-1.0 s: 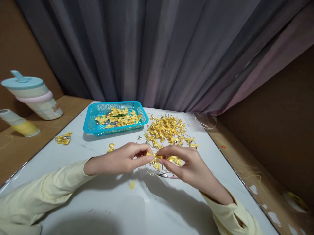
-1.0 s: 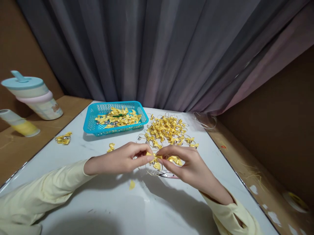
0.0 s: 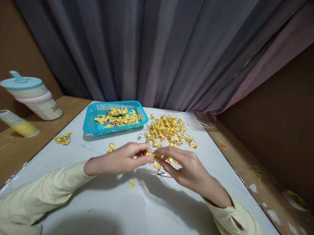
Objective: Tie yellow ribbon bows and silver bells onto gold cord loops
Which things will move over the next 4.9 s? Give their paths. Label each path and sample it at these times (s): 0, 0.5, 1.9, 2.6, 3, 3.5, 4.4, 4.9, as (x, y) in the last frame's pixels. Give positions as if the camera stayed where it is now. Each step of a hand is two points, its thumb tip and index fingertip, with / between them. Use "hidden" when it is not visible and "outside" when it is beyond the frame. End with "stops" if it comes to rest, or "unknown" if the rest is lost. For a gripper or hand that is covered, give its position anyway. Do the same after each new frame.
yellow ribbon bow with silver bell and gold cord loop: (153, 157) (153, 157) (154, 158) (155, 164) (153, 165) (152, 167) (153, 163) (153, 162)
left hand: (155, 157)/(148, 163) (154, 159)/(148, 164) (155, 161)/(150, 166) (153, 166)/(151, 171) (153, 170)/(149, 172) (152, 171)/(149, 176) (152, 166)/(150, 170) (152, 164)/(148, 169)
right hand: (160, 160)/(155, 159) (159, 160)/(155, 159) (161, 161)/(156, 161) (159, 165)/(160, 169) (166, 165)/(161, 171) (165, 168)/(160, 174) (162, 164)/(158, 169) (161, 163)/(158, 169)

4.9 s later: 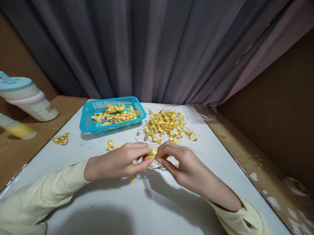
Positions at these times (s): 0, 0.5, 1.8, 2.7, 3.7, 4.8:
yellow ribbon bow with silver bell and gold cord loop: (153, 157) (152, 156) (151, 143) (147, 138) (148, 135) (151, 141)
needle with yellow thread: hidden hidden (173, 148) (161, 151) (160, 148) (160, 149)
left hand: (152, 159)/(148, 164) (151, 159)/(149, 163) (150, 144)/(147, 149) (147, 138)/(146, 143) (147, 135)/(146, 141) (149, 140)/(147, 147)
right hand: (162, 158)/(158, 164) (161, 156)/(158, 162) (195, 160)/(188, 146) (164, 153)/(163, 163) (166, 149)/(163, 157) (164, 152)/(160, 162)

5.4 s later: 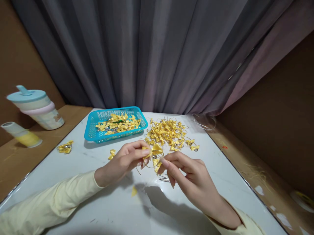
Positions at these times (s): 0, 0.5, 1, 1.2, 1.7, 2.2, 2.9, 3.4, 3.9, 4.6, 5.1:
yellow ribbon bow with silver bell and gold cord loop: (153, 151) (153, 153) (155, 159) (155, 160) (155, 160) (156, 165) stops
needle with yellow thread: (160, 158) (160, 159) (164, 162) (164, 162) (164, 163) (166, 168) (163, 167) (164, 169) (163, 169) hidden hidden
left hand: (151, 150)/(149, 156) (151, 151)/(149, 157) (152, 160)/(150, 166) (153, 160)/(150, 166) (152, 160)/(149, 165) (155, 167)/(151, 171) stops
right hand: (165, 163)/(161, 170) (165, 163)/(161, 171) (169, 166)/(166, 172) (170, 166)/(165, 172) (169, 165)/(166, 171) (175, 170)/(170, 180) (166, 167)/(168, 179) (173, 172)/(170, 183) (169, 172)/(170, 185) (163, 169)/(168, 183) (161, 168)/(166, 181)

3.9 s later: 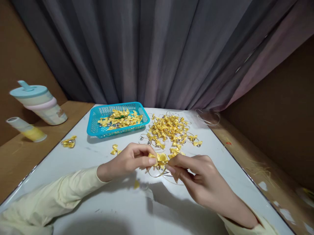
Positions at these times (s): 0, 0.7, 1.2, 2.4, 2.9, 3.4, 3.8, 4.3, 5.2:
yellow ribbon bow with silver bell and gold cord loop: (158, 159) (158, 159) (158, 158) (158, 160) (158, 150) (154, 146) (155, 146) (155, 147) (154, 142)
left hand: (157, 160)/(153, 165) (156, 159)/(153, 164) (157, 159)/(154, 165) (158, 163)/(154, 167) (158, 152)/(154, 158) (153, 148)/(150, 153) (154, 148)/(151, 154) (152, 149)/(150, 155) (154, 144)/(151, 150)
right hand: (172, 166)/(173, 179) (166, 164)/(171, 178) (164, 162)/(169, 176) (163, 163)/(169, 175) (164, 154)/(163, 149) (155, 154)/(159, 148) (156, 153)/(161, 149) (161, 151)/(163, 150) (160, 158)/(164, 154)

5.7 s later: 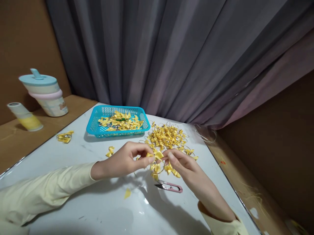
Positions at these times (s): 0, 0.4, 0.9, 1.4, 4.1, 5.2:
yellow ribbon bow with silver bell and gold cord loop: (155, 156) (156, 160) (157, 161) (155, 160) (156, 178) (154, 182)
left hand: (154, 158)/(151, 164) (153, 161)/(151, 166) (155, 164)/(153, 169) (153, 163)/(152, 169) (151, 182)/(150, 187) (155, 183)/(149, 185)
right hand: (167, 154)/(160, 161) (157, 167)/(157, 176) (159, 166)/(157, 174) (173, 167)/(168, 160) unknown

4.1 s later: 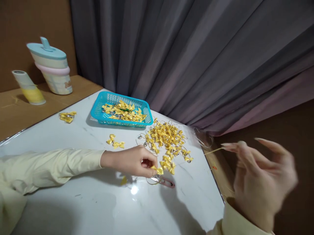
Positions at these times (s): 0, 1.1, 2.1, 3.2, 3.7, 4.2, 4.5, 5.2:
yellow ribbon bow with silver bell and gold cord loop: (158, 170) (152, 174) (153, 170) stops
left hand: (152, 174)/(151, 177) (153, 175)/(147, 176) (155, 170)/(147, 172) (155, 170)/(147, 174) (157, 169)/(149, 176) (156, 169)/(150, 176) (156, 172)/(148, 176) (154, 170)/(147, 175)

